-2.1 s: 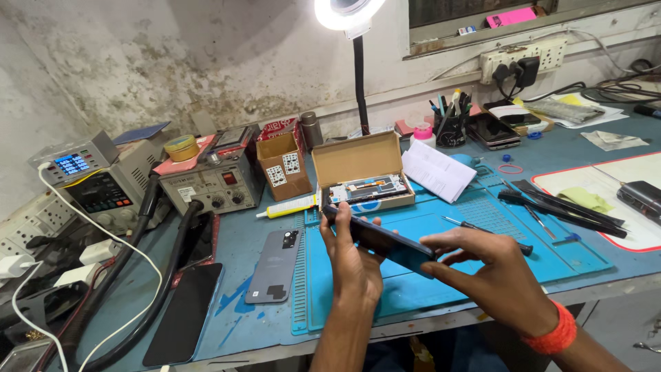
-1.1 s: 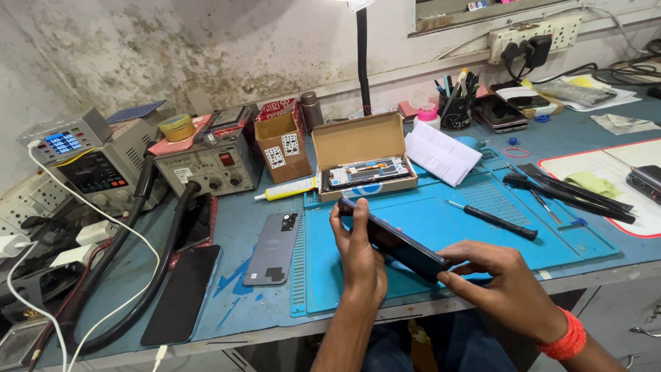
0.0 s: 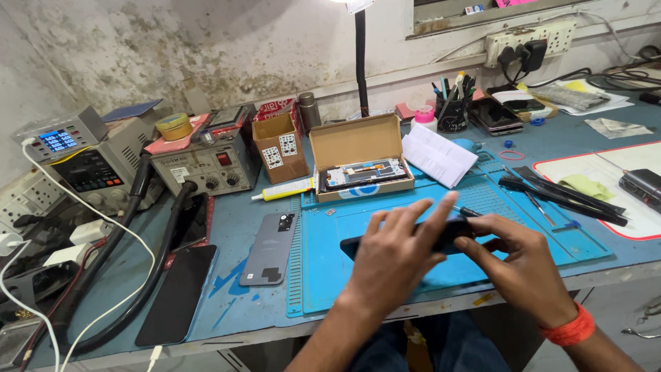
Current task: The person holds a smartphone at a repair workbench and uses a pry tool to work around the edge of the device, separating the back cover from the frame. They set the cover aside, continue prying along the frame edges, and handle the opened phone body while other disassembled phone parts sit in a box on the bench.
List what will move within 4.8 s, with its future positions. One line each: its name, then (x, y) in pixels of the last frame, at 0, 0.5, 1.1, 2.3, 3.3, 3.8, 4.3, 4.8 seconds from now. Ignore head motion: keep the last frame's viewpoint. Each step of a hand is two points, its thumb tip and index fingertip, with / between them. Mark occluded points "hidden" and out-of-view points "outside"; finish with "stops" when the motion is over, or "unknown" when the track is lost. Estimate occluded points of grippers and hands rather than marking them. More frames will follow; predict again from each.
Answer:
dark blue smartphone without back cover: (413, 240) (422, 251) (411, 241) (439, 279) (416, 244) (412, 233) (412, 229) (415, 256)
left hand: (443, 264)/(446, 196) (381, 266)/(371, 248) (393, 242)/(383, 225) (455, 296)/(438, 273) (427, 243)/(417, 228) (422, 212)/(406, 197) (434, 216)/(404, 183) (465, 267)/(392, 217)
right hand: (459, 245)/(459, 226) (468, 255)/(472, 242) (453, 267)/(448, 251) (466, 289)/(456, 267) (457, 244)/(453, 223) (443, 209)/(438, 196) (443, 201)/(437, 192) (461, 269)/(447, 253)

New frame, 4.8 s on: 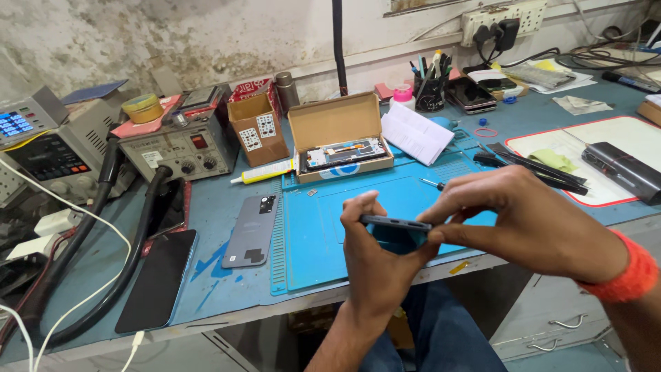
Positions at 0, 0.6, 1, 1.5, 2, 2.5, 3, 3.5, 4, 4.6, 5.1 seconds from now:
dark blue smartphone without back cover: (396, 231) (404, 240) (410, 237) (412, 234) (410, 235) (392, 230) (389, 241) (386, 240) (378, 241) (383, 249) (384, 249)
left hand: (443, 240)/(373, 194) (427, 266)/(409, 202) (431, 265)/(417, 204) (435, 261)/(426, 200) (432, 266)/(420, 201) (423, 251)/(389, 200) (428, 252)/(380, 216) (422, 248)/(373, 217) (409, 247)/(357, 222) (414, 258)/(361, 232) (414, 257)/(363, 231)
right hand: (440, 241)/(426, 227) (446, 261)/(429, 244) (455, 256)/(438, 242) (458, 249)/(444, 227) (463, 258)/(442, 240) (440, 255)/(437, 239) (426, 255)/(428, 239) (422, 252)/(420, 239) (414, 260)/(408, 244) (419, 286)/(405, 252) (428, 280)/(414, 250)

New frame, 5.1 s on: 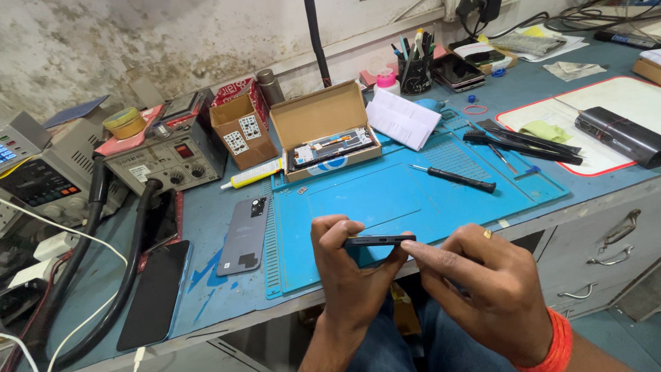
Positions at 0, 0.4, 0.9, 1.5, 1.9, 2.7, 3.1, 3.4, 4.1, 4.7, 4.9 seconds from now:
dark blue smartphone without back cover: (378, 242) (390, 225) (397, 223) (397, 221) (404, 218) (383, 222) stops
long thin black pry tool: (492, 148) (492, 148) (515, 151) (535, 155) (546, 157) (531, 154) (531, 157) (536, 155) (508, 180) (533, 190) (540, 146)
left hand: (410, 246)/(355, 225) (422, 242)/(390, 193) (416, 234)/(404, 217) (417, 234)/(403, 213) (426, 231)/(412, 213) (425, 225)/(406, 213) (427, 225)/(405, 215) (428, 224)/(406, 214) (429, 219)/(411, 204) stops
right hand: (424, 269)/(406, 240) (429, 242)/(423, 219) (487, 156)/(497, 149) (479, 150)/(509, 146) (544, 169)/(548, 165) (478, 187)/(482, 178) (472, 188)/(477, 181) (470, 190)/(478, 180) (464, 194)/(468, 189) (459, 195)/(467, 189) (461, 185)/(467, 179)

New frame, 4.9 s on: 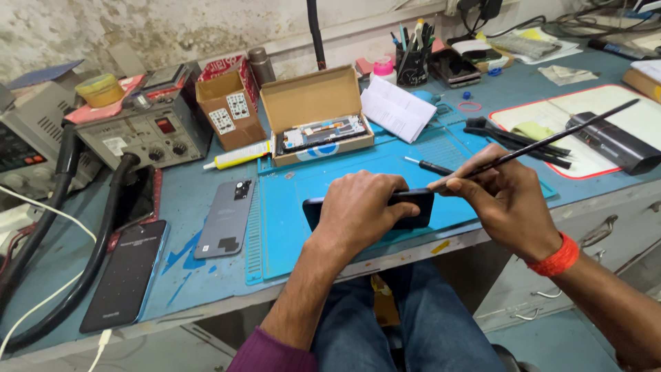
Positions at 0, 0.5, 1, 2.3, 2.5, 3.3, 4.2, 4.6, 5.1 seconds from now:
dark blue smartphone without back cover: (370, 211) (373, 210) (374, 213) (372, 205) (367, 203) (378, 199) (379, 191) (381, 189) (389, 189)
long thin black pry tool: (533, 146) (531, 184) (534, 150) (545, 203) (535, 202) (542, 205) (496, 248) (482, 233) (489, 250)
left hand: (418, 212)/(402, 195) (418, 212)/(405, 192) (419, 216)/(403, 197) (381, 209)/(379, 191) (375, 208)/(375, 189) (393, 200)/(389, 182) (392, 189)/(385, 175) (393, 184)/(385, 170) (404, 180)/(396, 169)
right hand: (451, 180)/(457, 175) (451, 195)/(456, 187) (455, 191)/(456, 181) (468, 205)/(470, 198) (451, 205)/(455, 200) (450, 196)/(456, 190) (431, 198)/(440, 195) (425, 189)/(441, 188) (432, 179)/(445, 182)

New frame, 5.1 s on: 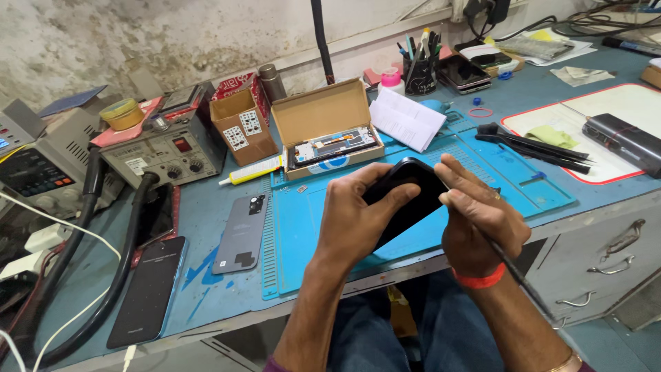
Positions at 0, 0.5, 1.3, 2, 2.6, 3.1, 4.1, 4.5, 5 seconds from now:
dark blue smartphone without back cover: (401, 199) (404, 201) (390, 214) (391, 217) (391, 223) (383, 224) (381, 228) (385, 237) (389, 244)
long thin black pry tool: (506, 260) (550, 177) (561, 209) (558, 220) (584, 208) (604, 168) (574, 190) (559, 191) (544, 204)
left hand: (415, 190)/(408, 179) (417, 187)/(409, 174) (409, 218)/(401, 194) (416, 219)/(408, 199) (434, 230)/(422, 210) (430, 228)/(418, 210) (425, 231)/(423, 218) (416, 249)/(424, 234) (433, 277)/(420, 250)
right hand: (444, 189)/(457, 192) (462, 173)/(474, 171) (465, 203)/(477, 201) (461, 205)/(475, 204) (493, 161)/(497, 172) (555, 145)/(559, 152) (494, 178)/(500, 178) (474, 192)/(481, 191) (463, 209)/(467, 206)

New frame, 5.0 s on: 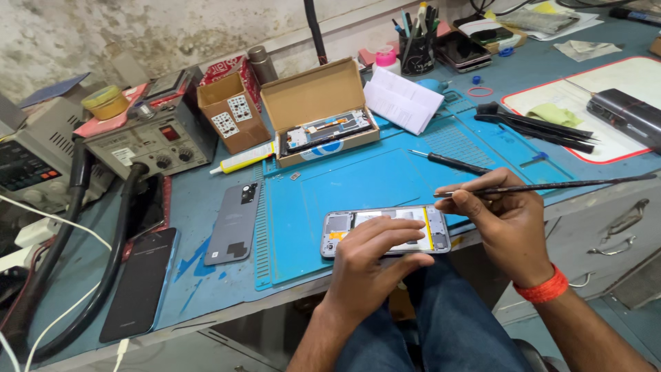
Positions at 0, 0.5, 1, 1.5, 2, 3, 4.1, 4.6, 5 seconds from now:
dark blue smartphone without back cover: (385, 231) (387, 232) (388, 233) (389, 232) (389, 232) (391, 232) (392, 221) (414, 236) (420, 241)
long thin black pry tool: (545, 186) (538, 186) (538, 186) (534, 186) (534, 186) (551, 175) (554, 191) (550, 209) (562, 228)
left hand: (430, 263)/(417, 237) (420, 253)/(415, 243) (419, 259)/(413, 253) (375, 242)/(369, 270) (358, 254)/(356, 268) (391, 268)/(383, 215) (370, 226)/(361, 207) (372, 256)/(366, 243) (376, 267)/(366, 237)
right hand: (461, 193)/(465, 190) (464, 192)/(468, 192) (463, 191)/(468, 191) (463, 191)/(467, 192) (465, 192)/(470, 191) (474, 194)/(478, 184) (504, 206)/(494, 207) (533, 211)/(524, 212) (550, 228)/(540, 224)

